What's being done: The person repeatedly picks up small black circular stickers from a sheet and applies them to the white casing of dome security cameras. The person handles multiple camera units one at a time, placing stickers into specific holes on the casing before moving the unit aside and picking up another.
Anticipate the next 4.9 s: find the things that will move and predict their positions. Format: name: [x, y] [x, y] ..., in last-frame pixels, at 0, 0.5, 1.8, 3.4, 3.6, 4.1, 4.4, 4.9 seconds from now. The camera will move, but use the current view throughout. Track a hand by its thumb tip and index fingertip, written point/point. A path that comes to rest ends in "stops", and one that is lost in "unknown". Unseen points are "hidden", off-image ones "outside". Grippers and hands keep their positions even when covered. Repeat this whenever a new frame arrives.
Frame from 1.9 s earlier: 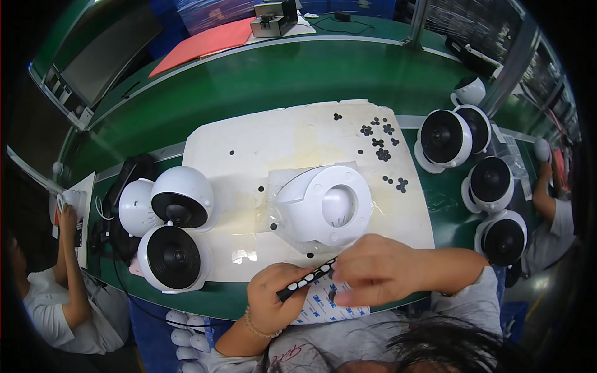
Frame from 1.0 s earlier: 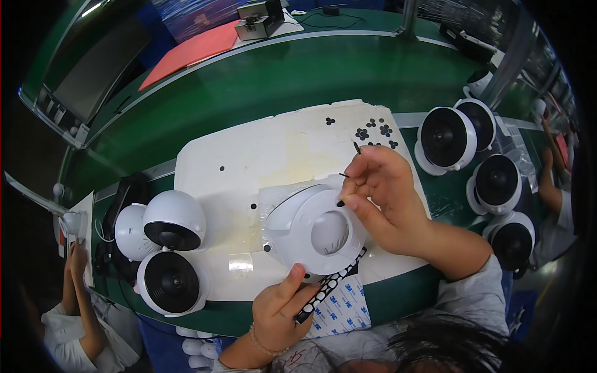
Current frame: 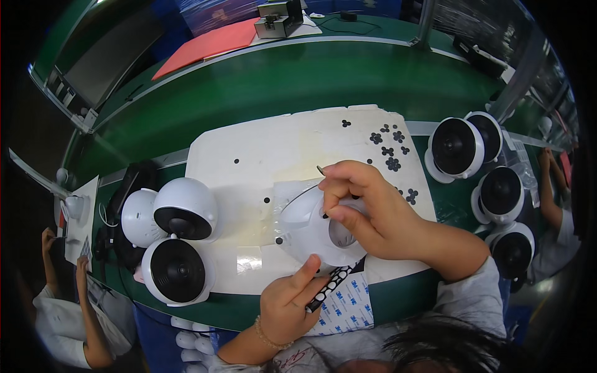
black dot sticker sheet: [334, 283] [333, 281] [341, 273] [338, 282] [337, 282] [337, 291] [332, 294] [313, 281]
white dome camera: [322, 225] [319, 226] [329, 220] [364, 80] [382, 77] [402, 81] stops
white dome camera: [454, 149] [454, 149] [454, 149] [454, 149] [454, 149] [461, 148] [410, 189] [328, 220]
left hand: [315, 294]/[325, 278] [315, 294]/[324, 278] [318, 292]/[324, 276] [314, 299]/[317, 283] [316, 300]/[318, 283] [320, 306]/[325, 280] [314, 307]/[320, 288] [302, 291]/[295, 284]
right hand: [337, 214]/[324, 173] [344, 227]/[322, 212] [365, 271]/[365, 263] [366, 112]/[363, 107] [371, 109]/[372, 105] [438, 190]/[447, 171] [427, 179]/[424, 156] [360, 253]/[359, 214]

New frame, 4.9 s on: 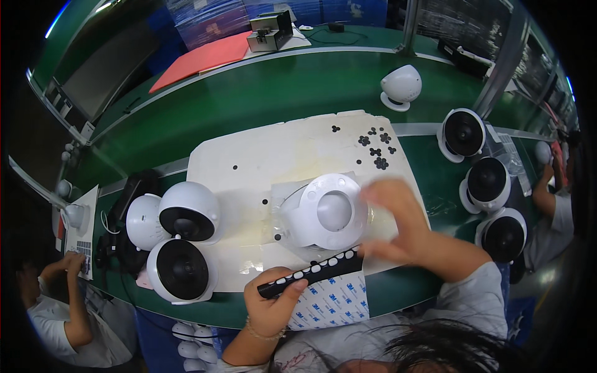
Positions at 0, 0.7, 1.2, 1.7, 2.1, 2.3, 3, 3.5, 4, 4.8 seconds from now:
black dot sticker sheet: [312, 272] [320, 278] [319, 279] [319, 274] [330, 277] [335, 270] [331, 272] stops
white dome camera: [324, 212] [324, 212] [324, 212] [324, 212] [324, 212] [325, 216] [326, 210] [315, 213] [312, 213] [310, 215]
left hand: [303, 282]/[295, 276] [313, 286]/[303, 281] [308, 289]/[302, 284] [310, 285]/[299, 280] [316, 284]/[312, 275] [315, 287]/[320, 274] [313, 288]/[316, 274] [314, 285]/[316, 271] stops
right hand: [354, 239]/[350, 202] [357, 268]/[351, 256] [375, 263]/[364, 243] [368, 268]/[360, 259] [363, 229]/[352, 209] [355, 188]/[359, 131] [354, 197]/[350, 167] [330, 206]/[319, 161] [342, 218]/[320, 205] [329, 208]/[312, 164]

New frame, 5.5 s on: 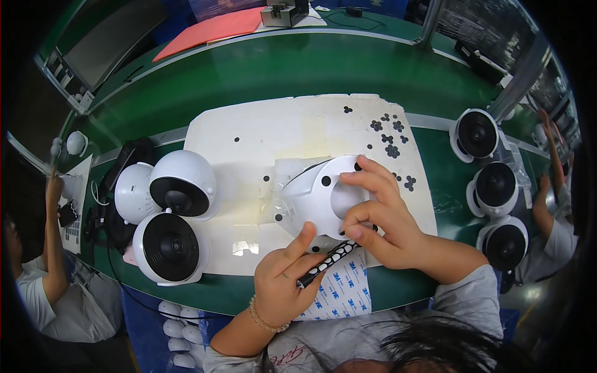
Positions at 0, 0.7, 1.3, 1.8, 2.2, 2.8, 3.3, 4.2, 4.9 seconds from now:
black dot sticker sheet: [330, 259] [337, 252] [334, 254] [333, 257] [338, 263] [345, 276] [336, 268] [326, 264] [321, 262]
white dome camera: [326, 198] [340, 193] [343, 190] [343, 165] [405, 73] [486, 83] stops
white dome camera: [183, 184] [183, 184] [183, 184] [183, 184] [183, 184] [183, 184] [326, 194] [336, 194] [336, 194]
left hand: [319, 271]/[320, 258] [318, 268]/[316, 258] [315, 267]/[312, 259] [317, 271]/[314, 260] [322, 280]/[323, 267] [331, 293]/[339, 273] [320, 283]/[322, 268] [314, 276]/[299, 271] [315, 271]/[299, 267]
right hand: [351, 234]/[350, 230] [360, 267]/[358, 267] [374, 220]/[373, 209] [388, 153]/[376, 150] [400, 98]/[397, 95] [240, 221]/[223, 200] [361, 159]/[345, 151] [372, 264]/[369, 254] [369, 272]/[362, 270]

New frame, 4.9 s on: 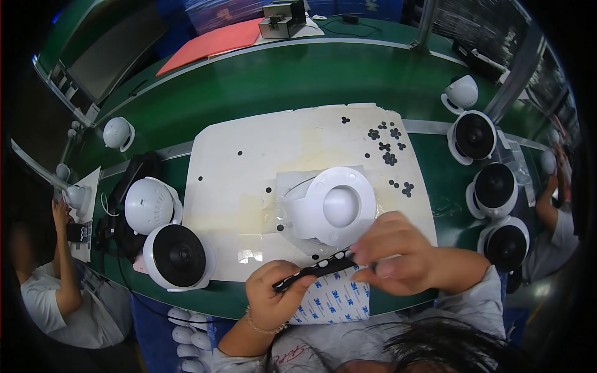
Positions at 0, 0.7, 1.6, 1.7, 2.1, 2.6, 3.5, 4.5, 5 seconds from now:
black dot sticker sheet: [318, 268] [326, 263] [335, 266] [336, 266] [336, 264] [335, 263] [340, 261] stops
left hand: [314, 276]/[299, 272] [317, 272]/[302, 268] [321, 279]/[315, 272] [322, 279]/[315, 272] [322, 278]/[318, 269] [320, 277]/[319, 267] [324, 273]/[319, 268] [323, 270]/[318, 265] [321, 271]/[314, 266]
right hand: [362, 276]/[353, 274] [351, 285]/[343, 265] [365, 189]/[372, 133] [366, 191]/[373, 147] [366, 189]/[372, 151] [334, 200]/[325, 150] [347, 246]/[343, 240] [371, 226]/[369, 220] [378, 220]/[377, 198]

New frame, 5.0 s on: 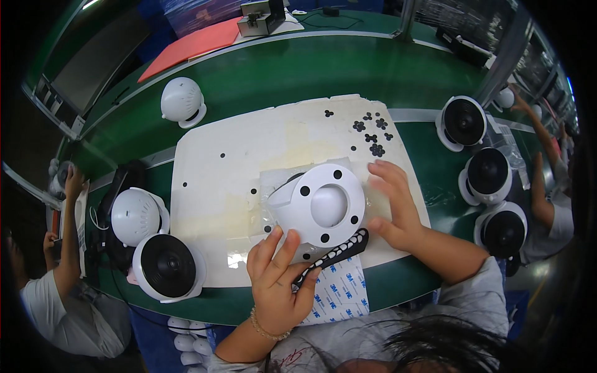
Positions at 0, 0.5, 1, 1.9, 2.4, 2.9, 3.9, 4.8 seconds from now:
black dot sticker sheet: [333, 256] [319, 260] [310, 266] [318, 265] [310, 278] [306, 281] [314, 277] [340, 260]
white dome camera: [317, 204] [350, 70] [414, 73] stops
white dome camera: [183, 101] [183, 101] [183, 101] [312, 204] stops
left hand: [312, 271]/[305, 267] [305, 275]/[297, 266] [297, 287]/[291, 262] [298, 280]/[289, 271] [306, 283]/[296, 278] [310, 284]/[303, 283] [312, 283]/[306, 280] [310, 284]/[316, 268]
right hand: [368, 215]/[365, 192] [368, 100]/[365, 92] [249, 130]/[247, 118] [337, 173]/[333, 168] [333, 274]/[322, 263] [329, 287]/[316, 282] [336, 283]/[323, 279] [342, 181]/[340, 121]

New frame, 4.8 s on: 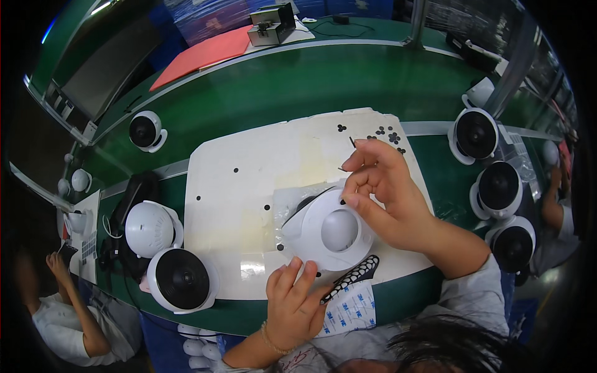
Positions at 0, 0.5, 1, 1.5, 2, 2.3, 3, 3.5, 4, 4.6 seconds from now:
black dot sticker sheet: [351, 277] [351, 277] [351, 276] [352, 278] [353, 278] [352, 279] [356, 276] [342, 287] [349, 282] [354, 274]
right hand: [354, 203]/[354, 144] [355, 202]/[361, 143] [354, 211]/[350, 170] [329, 228]/[315, 185] [355, 258]/[353, 254] [352, 261]/[352, 258] [348, 299]/[342, 287] [344, 308]/[344, 303] [352, 302]/[350, 303] [373, 239]/[372, 234]

